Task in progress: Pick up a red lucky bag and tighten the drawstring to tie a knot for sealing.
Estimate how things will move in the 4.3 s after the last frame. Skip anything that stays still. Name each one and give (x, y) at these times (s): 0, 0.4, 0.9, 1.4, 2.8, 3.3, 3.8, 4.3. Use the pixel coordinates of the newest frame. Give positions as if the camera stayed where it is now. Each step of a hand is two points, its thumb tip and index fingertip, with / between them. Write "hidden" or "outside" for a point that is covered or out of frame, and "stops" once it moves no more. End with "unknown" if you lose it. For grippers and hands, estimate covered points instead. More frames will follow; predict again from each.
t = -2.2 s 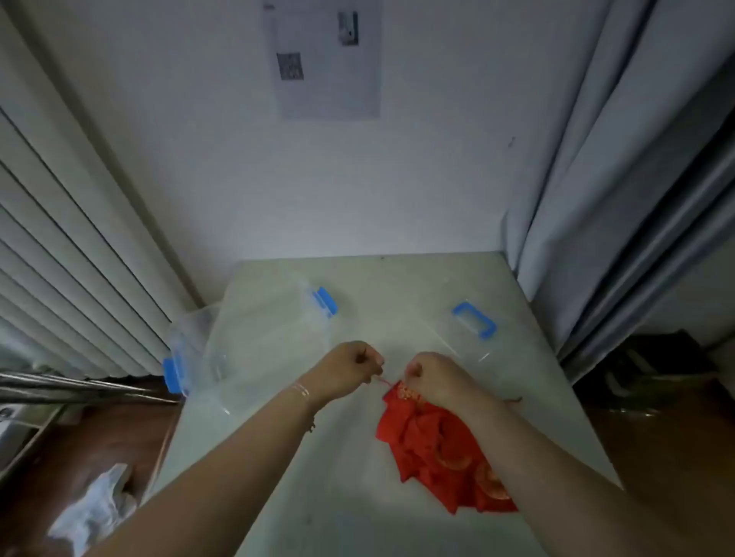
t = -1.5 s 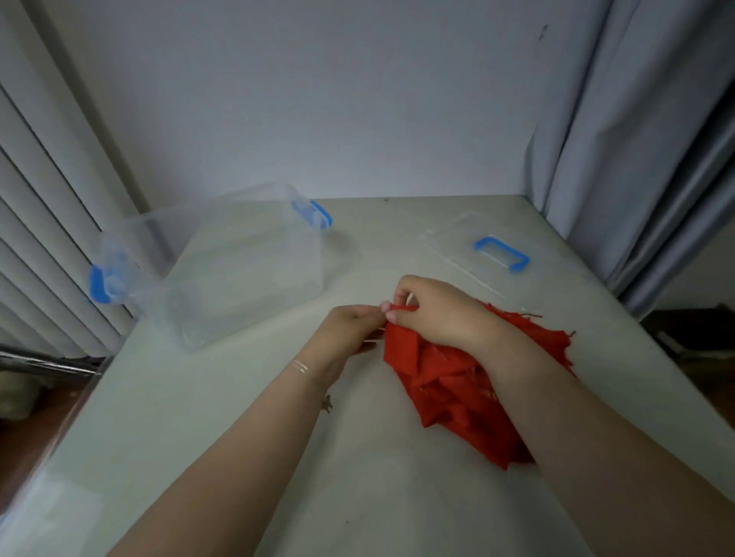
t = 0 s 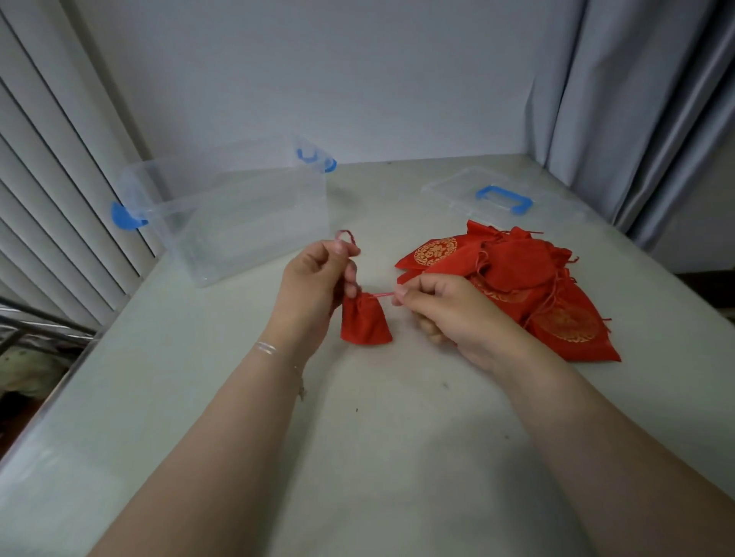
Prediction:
small red drawstring bag: (365, 320) (384, 350) (393, 333) (400, 315) (408, 334) (406, 324) (405, 322) (392, 322)
left hand: (342, 242)/(355, 251) (406, 304)/(401, 314) (393, 287)/(400, 292) (385, 286)/(393, 287) (398, 292)/(409, 288) (392, 278)/(402, 280) (401, 275)/(410, 276) (392, 266)/(394, 260)
right hand: (394, 287)/(393, 304) (394, 280)/(398, 294) (392, 295)/(393, 298) (407, 275)/(412, 284) (409, 301)/(405, 294) (422, 283)/(418, 290) (415, 282)/(415, 282) (410, 287)/(410, 286)

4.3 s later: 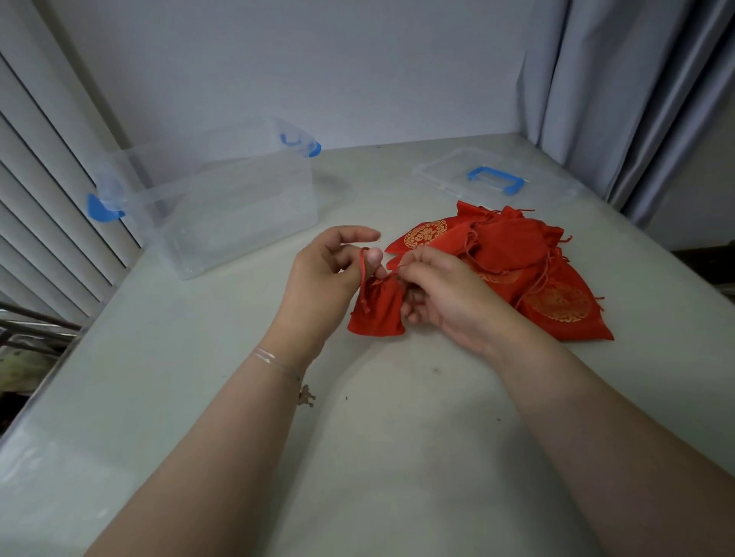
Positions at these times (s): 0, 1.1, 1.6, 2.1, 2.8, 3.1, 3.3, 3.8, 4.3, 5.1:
small red drawstring bag: (378, 308) (379, 328) (393, 344) (401, 316) (403, 316) (414, 315) (417, 320) (406, 318) (417, 326) (398, 321)
left hand: (376, 250)/(378, 244) (375, 281)/(369, 281) (387, 311)/(387, 305) (378, 277)/(382, 279) (375, 277)/(380, 271) (381, 272)/(388, 265) (382, 274)/(397, 266) (375, 282)/(385, 280) (397, 274)/(402, 270) (387, 267)/(393, 263)
right hand: (396, 271)/(395, 271) (381, 284)/(382, 281) (378, 288)/(375, 282) (387, 275)/(391, 289) (374, 288)/(376, 272) (391, 255)/(379, 284) (391, 267)/(382, 289) (392, 263)/(384, 289) (406, 282)/(396, 277) (403, 280)/(404, 282)

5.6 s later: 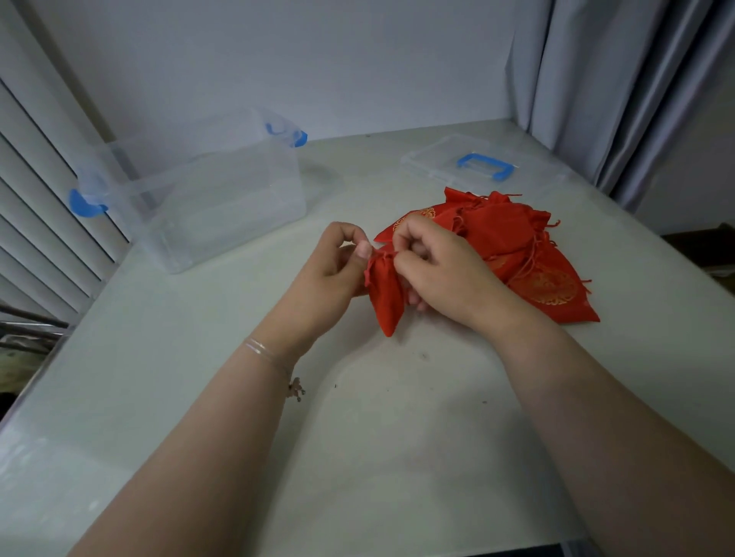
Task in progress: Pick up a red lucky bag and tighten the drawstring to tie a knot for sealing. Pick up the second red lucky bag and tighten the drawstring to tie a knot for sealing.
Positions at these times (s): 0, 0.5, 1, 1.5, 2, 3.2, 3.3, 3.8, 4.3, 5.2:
small red drawstring bag: (386, 292) (284, 277) (253, 285) stops
small red drawstring bag: (444, 219) (423, 238) (416, 234) (371, 286) (376, 285) (337, 313) (340, 321) (365, 333) (375, 305) (396, 312)
left hand: (366, 242)/(372, 250) (289, 249)/(280, 246) (353, 238)/(363, 256) (364, 253)/(369, 256) (348, 232)/(363, 272) (323, 227)/(338, 234) (345, 244)/(350, 255) (386, 261)/(392, 287) (350, 241)/(367, 255) (376, 275)/(372, 255)
right hand: (396, 255)/(398, 258) (449, 196)/(464, 189) (431, 199)/(438, 197) (376, 247)/(379, 218) (375, 253)/(380, 259) (375, 252)/(387, 272) (377, 246)/(384, 271) (382, 222)/(379, 245) (384, 244)/(387, 260) (381, 257)/(378, 268)

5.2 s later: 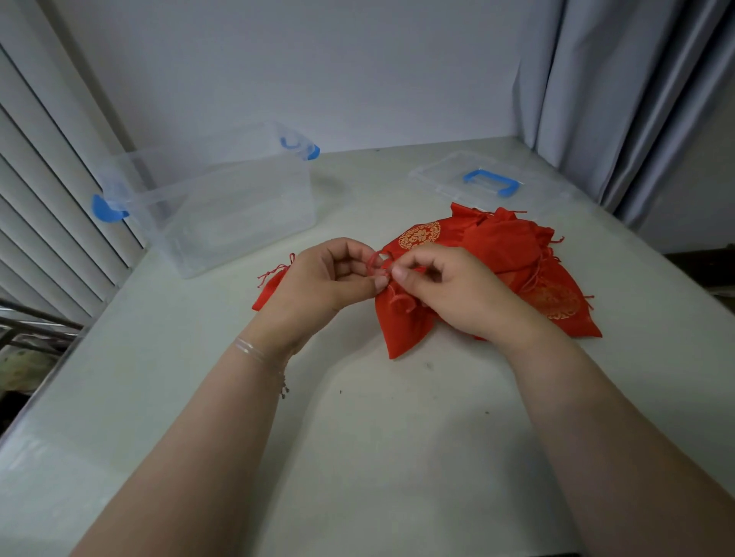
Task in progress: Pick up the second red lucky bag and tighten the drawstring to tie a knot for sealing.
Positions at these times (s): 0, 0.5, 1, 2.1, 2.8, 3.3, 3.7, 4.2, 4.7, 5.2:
small red drawstring bag: (403, 322) (385, 329) (384, 307) (357, 322) (383, 307) (389, 302) (379, 298) (405, 317) (398, 315) (393, 323)
left hand: (383, 286)/(380, 267) (383, 271)/(387, 263) (376, 259)/(377, 252) (348, 231)/(361, 274) (383, 287)/(382, 288) (374, 264)/(380, 263) (361, 264)/(363, 259) (372, 263)/(376, 260) (382, 279)/(389, 276) (385, 268)/(399, 267)
right hand: (389, 269)/(385, 279) (391, 276)/(381, 278) (408, 271)/(408, 272) (385, 287)/(388, 284) (373, 272)/(373, 273) (387, 265)/(386, 277) (376, 269)/(379, 283) (385, 253)/(370, 281) (382, 264)/(396, 290) (393, 278)/(378, 274)

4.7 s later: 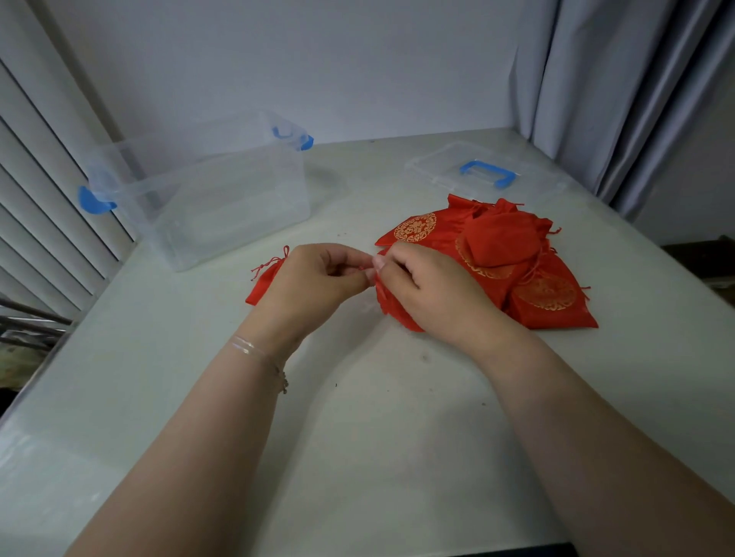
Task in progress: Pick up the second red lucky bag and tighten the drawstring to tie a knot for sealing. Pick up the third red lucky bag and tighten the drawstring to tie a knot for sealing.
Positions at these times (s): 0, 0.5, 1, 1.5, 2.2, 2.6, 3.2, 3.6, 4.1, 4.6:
small red drawstring bag: (394, 306) (388, 314) (386, 318) (391, 300) (285, 271) (239, 296) stops
small red drawstring bag: (501, 238) (501, 238) (501, 238) (501, 238) (497, 222) (486, 226) (384, 269) (377, 275) (358, 277) (342, 294)
left hand: (378, 270)/(384, 267) (381, 260)/(394, 258) (384, 259)/(388, 253) (379, 249)/(375, 256) (305, 274)/(283, 250) (373, 247)/(368, 230) (378, 261)/(379, 248) (370, 250)/(385, 254) (307, 221)/(335, 229) (320, 208)/(342, 231)
right hand: (377, 255)/(391, 282) (388, 269)/(373, 265) (390, 269)/(382, 270) (399, 256)/(398, 256) (486, 223)/(526, 206) (482, 203)/(485, 204) (427, 196)/(428, 207) (386, 251)/(392, 254) (390, 248)/(405, 263) (385, 248)/(418, 274)

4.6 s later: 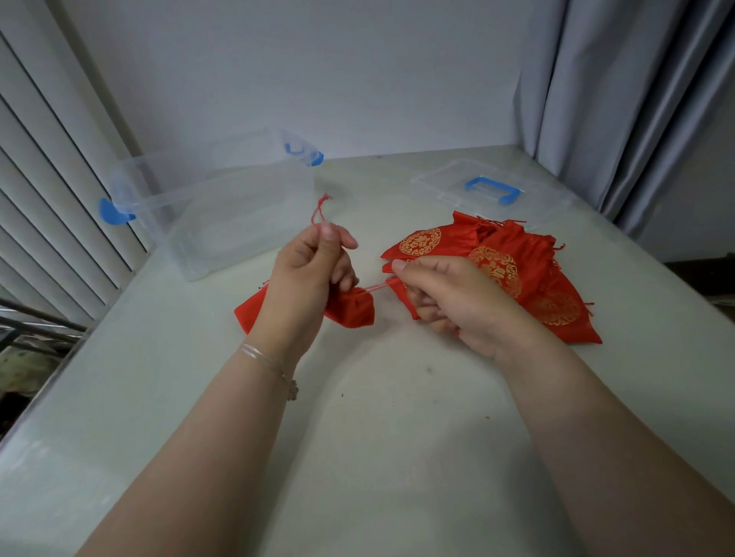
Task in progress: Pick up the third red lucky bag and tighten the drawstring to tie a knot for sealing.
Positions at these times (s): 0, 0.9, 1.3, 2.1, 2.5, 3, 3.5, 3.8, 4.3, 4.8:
small red drawstring bag: (350, 307) (378, 334) (360, 327) (396, 323) (392, 324) (395, 319) (391, 307) (385, 302) (369, 312) (362, 332)
left hand: (330, 223)/(351, 245) (369, 256)/(378, 271) (368, 262)/(379, 275) (383, 291)/(370, 278) (380, 286)/(392, 269) (385, 275)/(390, 269) (372, 269)/(372, 271) (332, 276)/(350, 281) (362, 232)/(385, 278) (376, 281)/(381, 279)
right hand: (392, 262)/(423, 288) (371, 304)/(377, 299) (424, 221)/(425, 261) (392, 279)/(384, 277) (388, 282)/(393, 288) (396, 269)/(388, 269) (409, 265)/(405, 277) (407, 289)/(408, 304) (396, 282)/(390, 295) (385, 290)/(389, 298)

